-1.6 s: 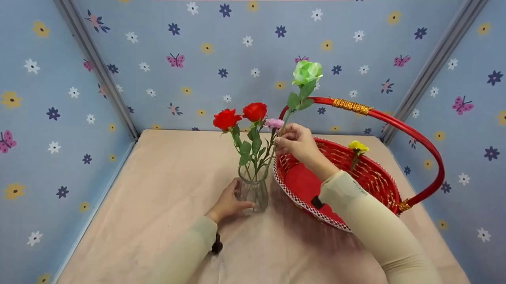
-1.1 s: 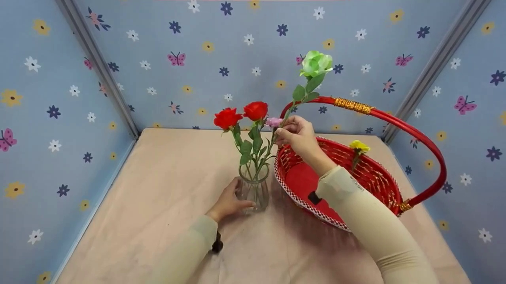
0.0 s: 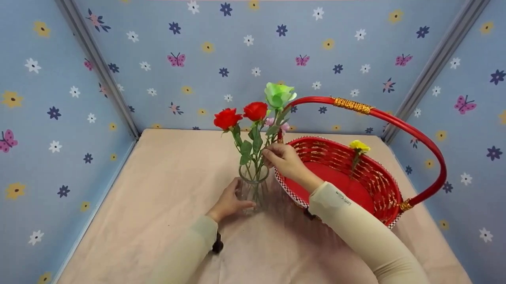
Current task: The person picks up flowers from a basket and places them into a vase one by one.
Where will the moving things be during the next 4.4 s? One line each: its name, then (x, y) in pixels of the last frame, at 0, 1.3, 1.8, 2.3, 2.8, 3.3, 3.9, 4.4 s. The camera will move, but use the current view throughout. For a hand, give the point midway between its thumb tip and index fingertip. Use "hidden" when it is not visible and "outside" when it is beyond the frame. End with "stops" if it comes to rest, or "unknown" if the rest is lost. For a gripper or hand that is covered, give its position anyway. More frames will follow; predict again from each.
light green rose: (276, 117) (244, 140) stops
right hand: (257, 151) (257, 160) (271, 158) (288, 157) (301, 159) (314, 157) (325, 159) (335, 163)

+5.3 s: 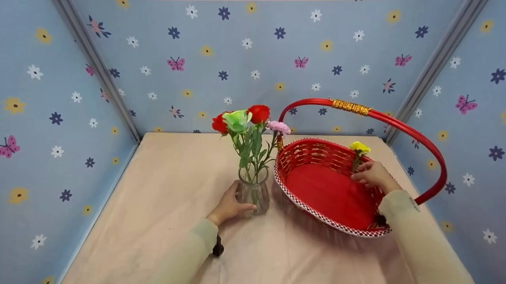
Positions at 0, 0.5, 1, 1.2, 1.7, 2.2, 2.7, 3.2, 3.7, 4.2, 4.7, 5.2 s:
yellow carnation: (358, 158) (358, 157) (356, 156) (355, 155) (352, 147) (342, 144) (333, 141) (320, 140) (311, 142) (307, 140) (297, 131) (289, 120)
right hand: (348, 169) (346, 171) (344, 172) (344, 171) (343, 165) (335, 163) (327, 161) (317, 161) (310, 163) (305, 161) (292, 154) (278, 143)

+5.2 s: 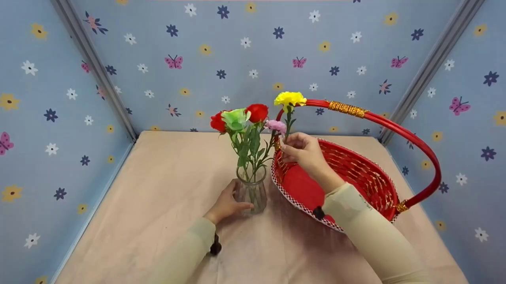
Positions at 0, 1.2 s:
yellow carnation: (289, 119) (270, 138)
right hand: (276, 142) (257, 153)

